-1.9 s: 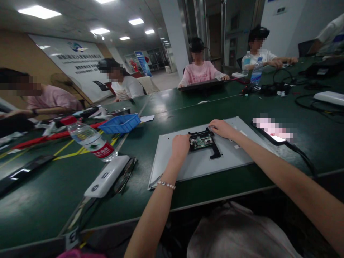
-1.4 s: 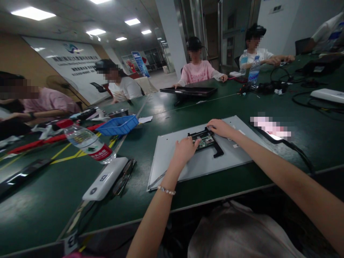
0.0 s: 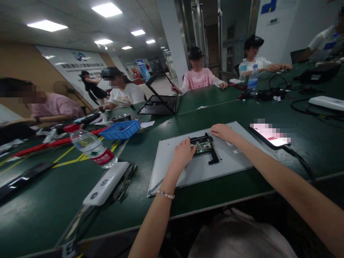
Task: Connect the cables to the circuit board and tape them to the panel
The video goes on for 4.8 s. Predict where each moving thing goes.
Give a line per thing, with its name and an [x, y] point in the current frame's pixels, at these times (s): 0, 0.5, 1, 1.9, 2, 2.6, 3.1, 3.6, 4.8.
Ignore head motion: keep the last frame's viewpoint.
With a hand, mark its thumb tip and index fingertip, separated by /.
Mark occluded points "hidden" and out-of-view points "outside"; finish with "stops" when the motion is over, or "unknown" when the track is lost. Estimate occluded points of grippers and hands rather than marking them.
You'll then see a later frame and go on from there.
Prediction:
grey wire cable bundle: [158, 184] [156, 185] [158, 184] [163, 179] [163, 179] [167, 174] [173, 166] stops
right hand: [212, 133]/[210, 133] [211, 131]/[209, 132] [202, 134]/[199, 135] stops

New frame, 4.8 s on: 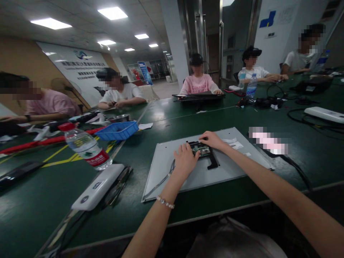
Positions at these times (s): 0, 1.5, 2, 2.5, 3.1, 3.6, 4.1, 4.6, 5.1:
grey wire cable bundle: [171, 170] [173, 169] [173, 169] [173, 169] [173, 169] [173, 169] [173, 169] [157, 186] [153, 192]
white tape strip: [231, 141] [217, 137] [217, 153] [218, 156] [218, 157] [218, 156] [216, 154] [223, 145] [221, 146]
left hand: [198, 152]/[188, 143] [204, 149]/[204, 138] [213, 159]/[217, 156] [213, 161]/[217, 160] [213, 161]/[216, 159] [212, 161]/[216, 158] [209, 156]/[213, 150] [185, 144]/[185, 142] [187, 147]/[186, 149]
right hand: [201, 141]/[199, 140] [224, 138]/[220, 137] [218, 156]/[214, 155] [220, 154]/[216, 153] [220, 153]/[217, 154] [220, 155]/[217, 156] [222, 151]/[218, 151] [232, 141]/[230, 142] [228, 142]/[225, 142]

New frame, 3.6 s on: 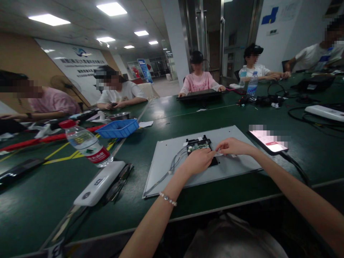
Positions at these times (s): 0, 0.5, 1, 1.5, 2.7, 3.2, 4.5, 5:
grey wire cable bundle: [173, 166] [173, 166] [157, 183] [153, 188] [153, 186] [169, 168] stops
white tape strip: [218, 153] [216, 152] [223, 143] [221, 144] [235, 142] stops
left hand: [212, 158]/[216, 156] [209, 153]/[212, 148] [185, 142]/[185, 139] [187, 145]/[186, 147] [185, 145]/[186, 147] [198, 149]/[188, 146] [197, 148]/[189, 145] [197, 146]/[189, 144]
right hand: [220, 153]/[216, 153] [221, 148]/[218, 149] [232, 139]/[230, 140] [228, 139]/[225, 140] [200, 139]/[197, 138] [198, 140]/[196, 140] [199, 137]/[197, 138] [200, 136]/[197, 137]

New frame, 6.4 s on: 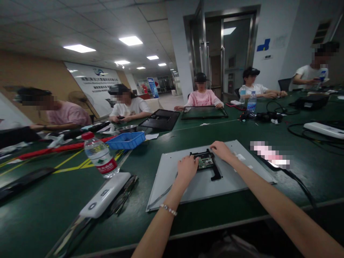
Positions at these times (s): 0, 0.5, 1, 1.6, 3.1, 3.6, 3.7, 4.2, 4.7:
grey wire cable bundle: [167, 191] [160, 198] [158, 200] [154, 204] [160, 197] stops
left hand: [198, 158]/[194, 161] [189, 159]/[192, 159] [182, 159]/[184, 160] [181, 159]/[183, 159] [201, 157]/[194, 150] stops
right hand: [213, 148]/[210, 149] [214, 148]/[210, 150] [213, 148]/[210, 149] [213, 148]/[212, 150] [207, 149]/[204, 149] [207, 152]/[204, 153] stops

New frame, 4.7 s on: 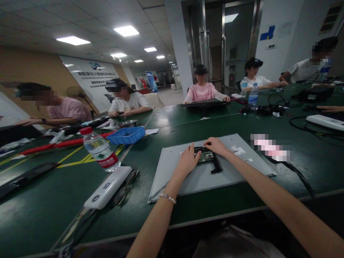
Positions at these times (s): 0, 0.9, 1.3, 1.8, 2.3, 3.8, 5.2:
grey wire cable bundle: [161, 190] [178, 169] [175, 176] [177, 177] [156, 195] [159, 192] [158, 195]
white tape strip: [236, 150] [236, 150] [236, 150] [236, 150] [236, 150] [236, 150] [215, 156]
left hand: [200, 152]/[193, 143] [182, 151]/[183, 149] [186, 154]/[182, 157] [187, 152]/[187, 153] [190, 155]/[193, 152] [197, 156]/[194, 150] [188, 152]/[192, 152]
right hand: [206, 145]/[204, 146] [209, 141]/[205, 140] [211, 143]/[207, 140] [209, 146]/[206, 139] [209, 147]/[206, 141] [229, 139]/[225, 136] [222, 150]/[219, 150]

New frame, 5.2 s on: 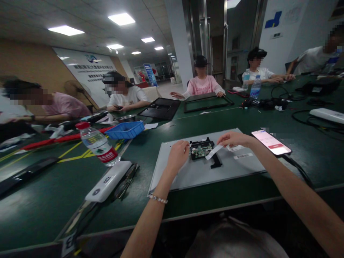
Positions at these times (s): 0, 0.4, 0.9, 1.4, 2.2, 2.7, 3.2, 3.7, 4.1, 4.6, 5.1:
grey wire cable bundle: [156, 189] [177, 164] [177, 164] [177, 164] [177, 164] [185, 151] [153, 191] [153, 191] [154, 190] [185, 150] [186, 150]
white tape strip: [214, 151] [214, 158] [220, 155] [220, 156] [219, 156] [219, 144] [230, 147] hidden hidden hidden hidden
left hand: [187, 147]/[191, 147] [208, 158]/[216, 155] [213, 161]/[221, 159] [215, 163]/[222, 160] [216, 162]/[222, 156] [183, 146]/[185, 142] [189, 148]/[191, 145] [190, 149]/[192, 146] [185, 148]/[188, 146] [182, 148]/[185, 143] [184, 147]/[184, 141]
right hand: [221, 145]/[218, 145] [223, 153]/[219, 153] [223, 155]/[222, 154] [224, 150]/[222, 149] [223, 153]/[220, 153] [226, 139]/[223, 139] [219, 137]/[215, 134] [206, 139]/[203, 140] [215, 136]/[212, 137] [216, 136]/[211, 135] [212, 138]/[211, 137]

